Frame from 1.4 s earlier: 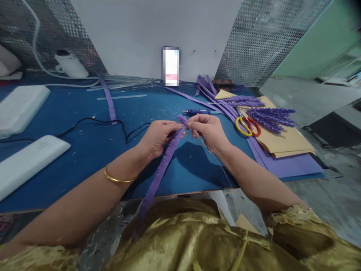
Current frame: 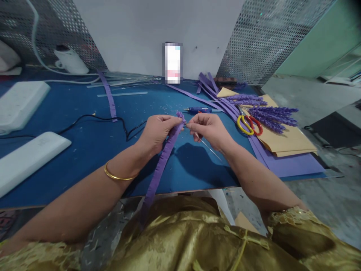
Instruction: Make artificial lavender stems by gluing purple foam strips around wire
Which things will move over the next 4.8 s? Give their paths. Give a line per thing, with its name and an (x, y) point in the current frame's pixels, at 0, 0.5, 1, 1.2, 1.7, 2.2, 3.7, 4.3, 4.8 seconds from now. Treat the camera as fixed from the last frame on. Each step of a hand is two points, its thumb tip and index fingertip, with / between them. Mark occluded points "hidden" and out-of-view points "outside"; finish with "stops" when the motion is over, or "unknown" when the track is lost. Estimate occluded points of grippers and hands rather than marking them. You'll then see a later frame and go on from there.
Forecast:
fringed purple foam strip: (161, 164) (159, 165) (158, 162) (158, 165) (158, 165) (156, 168) (156, 168) (156, 171) (156, 171)
thin metal stem wire: (209, 148) (210, 148) (210, 148) (209, 149) (205, 154) stops
left hand: (185, 121)/(183, 128) (188, 118)/(181, 126) (188, 118)/(183, 122) (187, 114)/(183, 121) (189, 122)/(184, 126) (189, 121)/(185, 125) (184, 113)/(181, 119) (172, 108)/(171, 113) (175, 109)/(173, 113)
right hand: (185, 126)/(190, 128) (185, 128)/(188, 130) (184, 128)/(188, 130) (184, 127)/(188, 129) (191, 120)/(189, 119) (193, 115)/(192, 106) (180, 129)/(184, 132) stops

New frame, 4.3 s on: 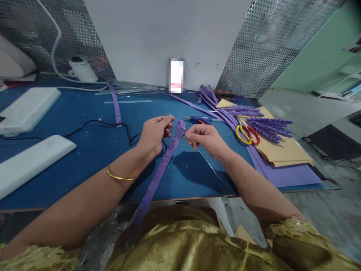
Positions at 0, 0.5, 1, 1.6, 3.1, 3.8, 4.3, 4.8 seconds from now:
left hand: (175, 117)/(174, 121) (179, 118)/(176, 121) (175, 119)/(169, 127) (173, 122)/(168, 127) (177, 118)/(173, 120) (177, 117)/(172, 121) (174, 118)/(176, 118) (174, 116)/(173, 117)

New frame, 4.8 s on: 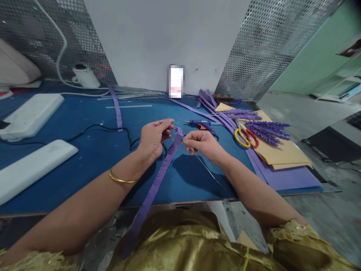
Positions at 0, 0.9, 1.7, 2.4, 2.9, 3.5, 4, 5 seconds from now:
fringed purple foam strip: (157, 182) (157, 183) (158, 179) (161, 173) (162, 177) (169, 139) (164, 130) (161, 128)
thin metal stem wire: (206, 167) (205, 168) (206, 167) (207, 162) (199, 168) (208, 156) (179, 154) (168, 164)
left hand: (174, 121)/(173, 122) (170, 117)/(162, 129) (188, 127)/(184, 134) (188, 130)/(183, 133) (193, 136)/(188, 142) (177, 146)/(179, 136) (186, 123)/(187, 146) (188, 128)/(186, 135)
right hand: (182, 142)/(185, 145) (182, 143)/(184, 146) (183, 140)/(186, 143) (188, 130)/(188, 137) (189, 135)/(188, 135) (220, 105)/(218, 109) (203, 119)/(202, 119) (194, 139)/(193, 135)

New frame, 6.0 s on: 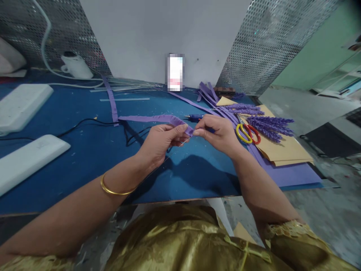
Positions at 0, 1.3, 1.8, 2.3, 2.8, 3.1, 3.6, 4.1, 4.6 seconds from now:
thin metal stem wire: (166, 160) (166, 167) (169, 155) (169, 153) (169, 153) hidden hidden hidden hidden
left hand: (190, 124)/(187, 134) (192, 137)/(188, 131) (190, 135)/(187, 128) (189, 129)/(185, 131) (191, 129)/(185, 131) (190, 130)/(185, 134) (191, 131)/(187, 135) (192, 133)/(190, 137) (191, 138)/(191, 134)
right hand: (192, 134)/(197, 135) (187, 130)/(197, 139) (191, 139)/(189, 133) (191, 136)/(190, 134) (191, 135)/(192, 135) (190, 133)/(194, 135) (190, 134)/(194, 136) (189, 131)/(197, 133) (189, 132)/(197, 134)

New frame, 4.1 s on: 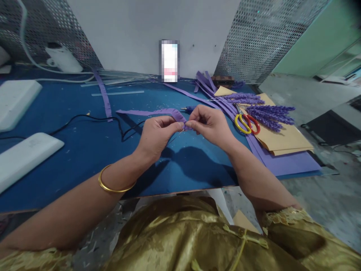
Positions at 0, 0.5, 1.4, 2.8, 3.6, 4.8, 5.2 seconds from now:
fringed purple foam strip: (157, 112) (159, 114) (160, 114) (166, 107) (158, 132) (138, 112) (104, 96)
thin metal stem wire: hidden hidden hidden (167, 143) (197, 136) (178, 93) outside
blue hot glue gun: (191, 110) (191, 110) (191, 110) (191, 110) (191, 110) (218, 92) (204, 88)
left hand: (187, 125)/(185, 129) (187, 130)/(187, 126) (188, 130)/(187, 127) (178, 109)/(179, 102) (180, 109)/(178, 116) (139, 85)/(144, 85) outside
right hand: (184, 123)/(193, 125) (184, 124)/(193, 126) (185, 122)/(194, 125) (195, 108)/(190, 113) (183, 126)/(184, 131) (210, 97)/(211, 99) (207, 87)/(199, 91)

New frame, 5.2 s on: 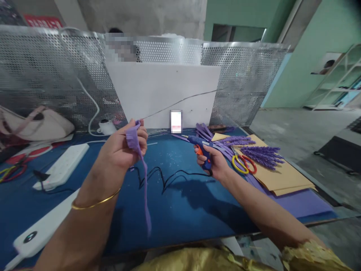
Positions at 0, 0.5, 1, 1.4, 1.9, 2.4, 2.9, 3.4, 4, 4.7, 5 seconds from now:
fringed purple foam strip: (142, 162) (171, 186) (174, 193) (174, 195) (174, 193) (174, 193) (174, 192) (174, 194) stops
thin metal stem wire: (178, 102) (188, 135) (196, 161) (199, 161) (197, 161) stops
blue hot glue gun: (201, 146) (197, 148) (190, 162) (191, 162) (190, 161) (190, 161) (190, 161) (190, 162) stops
left hand: (136, 121)/(140, 119) (164, 145)/(166, 146) (176, 152)/(177, 155) (177, 154)/(178, 156) (177, 153)/(178, 156) (178, 153)/(178, 156) (177, 152)/(177, 155) (175, 152)/(176, 155) (174, 151)/(174, 154) (172, 151)/(172, 153) (170, 151)/(172, 153)
right hand: (203, 146)/(198, 147) (195, 154)/(192, 159) (191, 174)/(192, 171) (191, 174)/(193, 171) (191, 174)/(194, 171) (191, 173)/(194, 171) (191, 173)/(195, 172) (191, 174)/(195, 172) stops

